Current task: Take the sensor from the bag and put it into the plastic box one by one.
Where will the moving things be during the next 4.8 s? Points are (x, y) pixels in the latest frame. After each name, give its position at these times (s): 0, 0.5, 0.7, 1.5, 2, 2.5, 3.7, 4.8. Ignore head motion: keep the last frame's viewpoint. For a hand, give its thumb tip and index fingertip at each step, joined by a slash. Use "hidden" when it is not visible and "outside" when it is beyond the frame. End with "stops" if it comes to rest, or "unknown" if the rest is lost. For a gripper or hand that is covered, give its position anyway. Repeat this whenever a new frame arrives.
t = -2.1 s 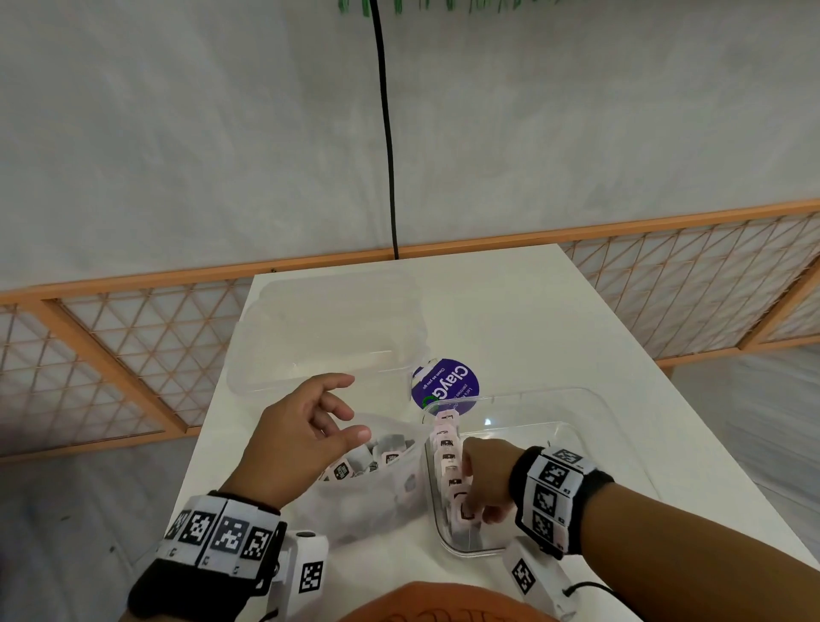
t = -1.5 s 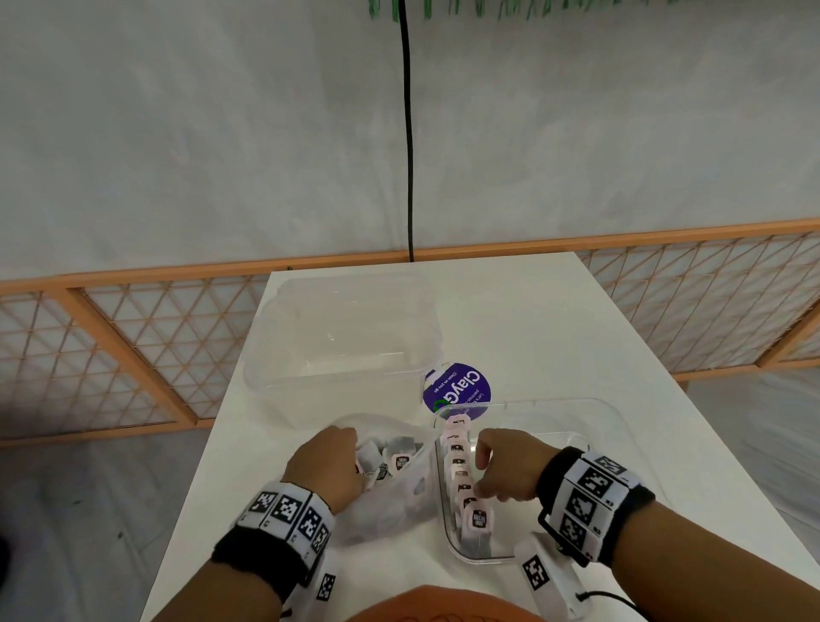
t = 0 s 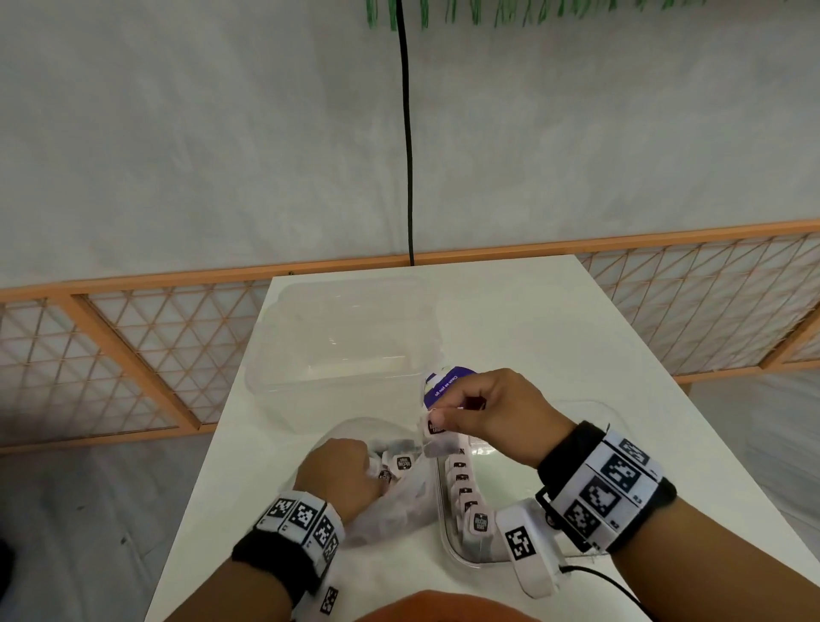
white tagged sensor packet: (438, 433) (418, 452) (410, 441) (485, 494) (482, 521) (475, 544) (472, 525) (470, 531)
white tagged sensor packet: (381, 472) (381, 424) (396, 419) (476, 483) (476, 501) (476, 518) hidden (458, 500)
left hand: (390, 468)/(377, 475) (374, 407)/(380, 409) (393, 403)/(404, 380) (443, 470)/(458, 444) (485, 534)/(464, 507) (476, 538)/(467, 521) (463, 508)/(457, 495) (429, 484)/(434, 467)
right hand: (430, 417)/(433, 423) (420, 431)/(426, 434) (408, 425)/(422, 426) (490, 486)/(495, 490) (490, 530)/(496, 532) (515, 528)/(488, 537) (490, 537)/(483, 513) (483, 509)/(494, 487)

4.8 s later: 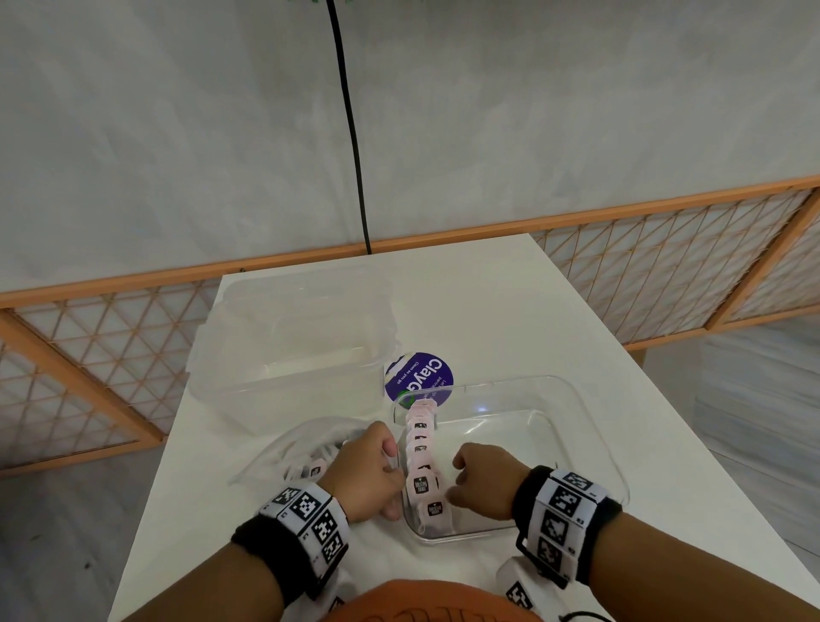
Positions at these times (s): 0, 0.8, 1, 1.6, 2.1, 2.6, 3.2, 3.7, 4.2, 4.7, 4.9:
left hand: (390, 472)/(394, 456) (426, 472)/(428, 454) (425, 475)/(422, 460) (427, 490)/(424, 479) (428, 479)/(421, 476) (430, 484)/(419, 479) (413, 460)/(415, 452) (411, 460)/(413, 457) (435, 513)/(441, 514) (440, 511)/(425, 522) (435, 508)/(425, 519)
right hand: (445, 491)/(457, 468) (457, 504)/(448, 509) (458, 511)/(446, 517) (453, 512)/(454, 513) (443, 511)/(450, 515) (463, 528)/(449, 520) (442, 523)/(436, 516) (443, 553)/(445, 530) (440, 534)/(442, 528) (443, 508)/(439, 498) (440, 503)/(437, 487)

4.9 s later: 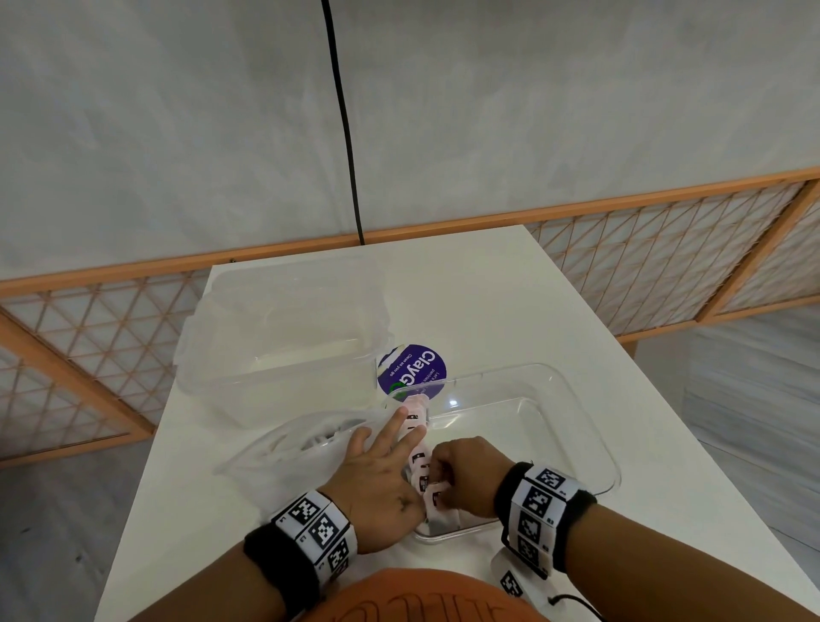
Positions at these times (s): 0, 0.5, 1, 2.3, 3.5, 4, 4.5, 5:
left hand: (428, 500)/(418, 511) (423, 496)/(419, 502) (388, 473)/(388, 463) (403, 482)/(392, 453) (402, 482)/(391, 456) (402, 483)/(390, 460) (401, 483)/(389, 461) (386, 455)/(373, 446)
right hand: (432, 496)/(429, 479) (446, 516)/(448, 499) (448, 472)/(453, 462) (425, 433)/(415, 431) (445, 479)/(442, 485) (443, 516)/(449, 512) (437, 516)/(448, 505) (428, 508)/(442, 460)

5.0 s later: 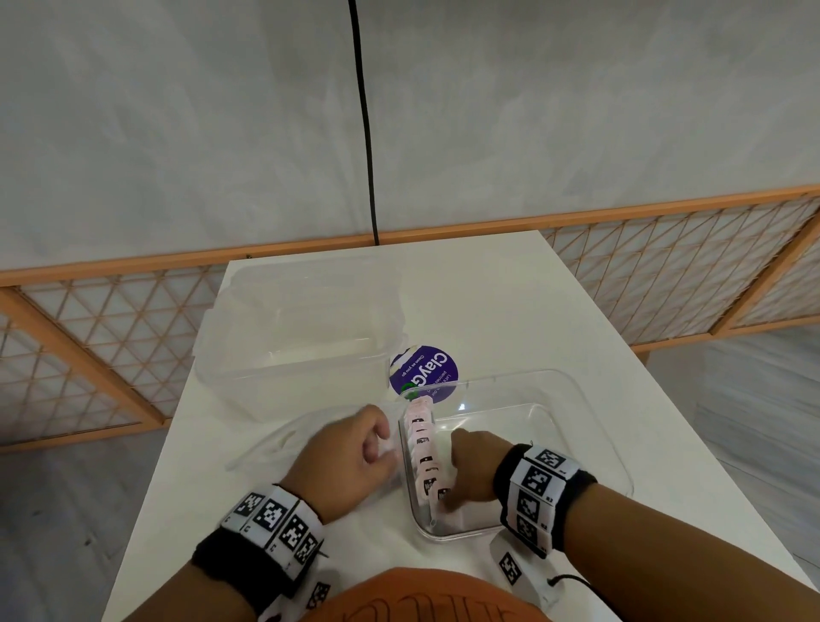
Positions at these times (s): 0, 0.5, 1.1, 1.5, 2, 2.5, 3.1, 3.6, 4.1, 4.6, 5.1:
translucent plastic bag: (284, 449) (351, 481) (359, 483) stops
white tagged sensor packet: hidden (362, 439) (369, 449) (365, 447) (389, 422) (422, 439) (371, 436) (385, 410) (377, 402) (375, 396) (392, 416)
white tagged sensor packet: hidden hidden hidden hidden hidden (368, 445) (336, 405) (346, 377) (346, 381) (351, 378) (382, 409)
left hand: (399, 454)/(386, 444) (346, 482)/(338, 430) (383, 457)/(379, 438) (361, 431)/(365, 428) (373, 414)/(386, 401) (356, 445)/(367, 433) (341, 412)/(337, 395) (367, 382)/(351, 345) (364, 391)/(349, 349) (353, 387)/(333, 344) (353, 388)/(355, 387)
right hand: (438, 509)/(453, 462) (395, 450)/(384, 439) (402, 445)/(392, 451) (391, 447)/(386, 448) (378, 435)/(381, 413) (420, 426)/(418, 435) (374, 426)/(388, 435) (384, 393)/(400, 394) (376, 387)/(391, 379) (380, 385)/(391, 379) (392, 409)/(395, 386)

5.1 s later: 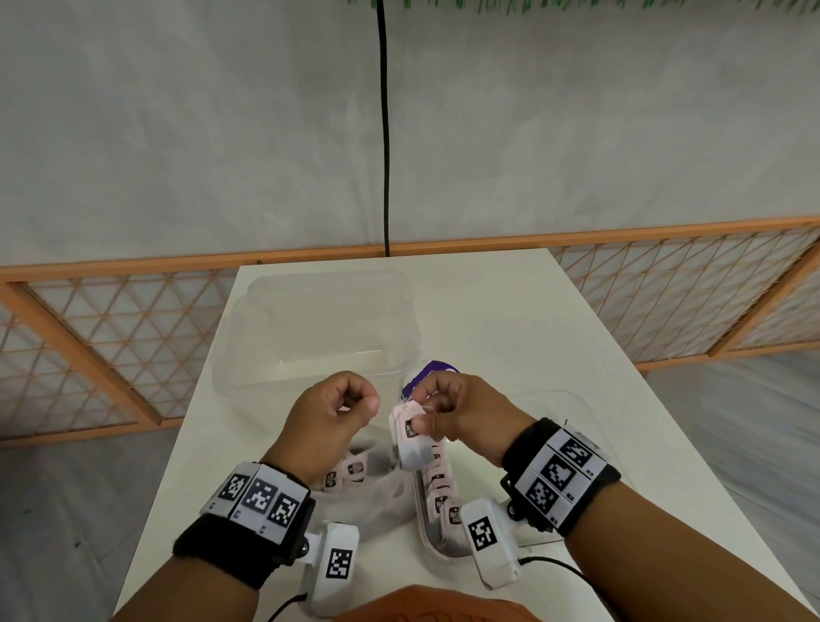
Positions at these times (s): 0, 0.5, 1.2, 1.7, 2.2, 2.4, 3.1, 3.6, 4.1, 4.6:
white tagged sensor packet: (411, 435) (467, 420) (458, 429) stops
white tagged sensor packet: hidden hidden hidden hidden hidden hidden (388, 459) (378, 438) (413, 430) (397, 442)
white tagged sensor packet: hidden hidden hidden hidden hidden hidden hidden hidden (361, 476) (368, 419)
left hand: (372, 404)/(375, 404) (356, 457)/(366, 451) (372, 470)/(373, 460) (371, 471)/(372, 462) (371, 468)/(371, 463) (372, 468)/(372, 463) (390, 465)/(387, 462) (371, 427)/(376, 425) (363, 481)/(370, 457) (368, 421)/(370, 415)
right hand: (411, 427)/(415, 405) (469, 418)/(473, 410) (458, 433)/(462, 430) (463, 439)/(480, 426) (457, 459)/(461, 452) (457, 451)/(464, 448) (454, 444)/(472, 451) (381, 447)/(358, 413) (407, 432)/(403, 431) (401, 429)/(411, 429)

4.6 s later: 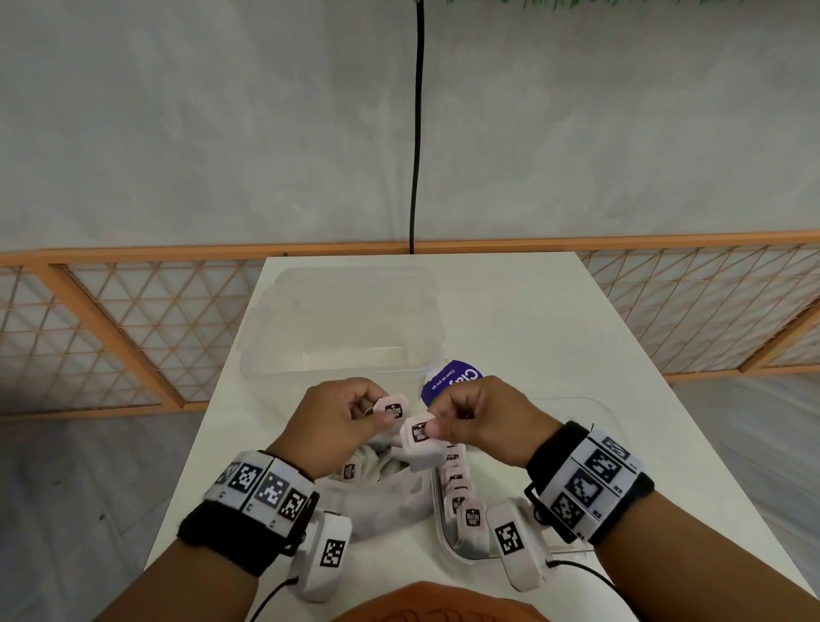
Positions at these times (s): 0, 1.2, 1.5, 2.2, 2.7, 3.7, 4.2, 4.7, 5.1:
white tagged sensor packet: (420, 441) (487, 407) (489, 449) (479, 440) (481, 455) hidden hidden hidden hidden
white tagged sensor packet: (391, 415) (488, 392) (485, 435) (478, 426) hidden hidden hidden hidden hidden
white tagged sensor packet: hidden hidden hidden hidden (380, 457) (393, 438) (395, 428) (403, 410) (403, 408)
left hand: (391, 417)/(393, 412) (400, 429)/(404, 404) (400, 440)/(401, 420) (393, 443)/(393, 425) (379, 460)/(389, 452) (378, 430)/(375, 442) (376, 411)/(381, 434) (387, 413)/(392, 411) (395, 417)/(384, 420)
right hand: (424, 428)/(435, 429) (495, 404)/(502, 411) (497, 447)/(501, 440) (484, 445)/(489, 440) (462, 428)/(471, 423) (415, 444)/(418, 430) (417, 434)/(386, 415) (414, 395)/(413, 406) (411, 388)/(407, 381)

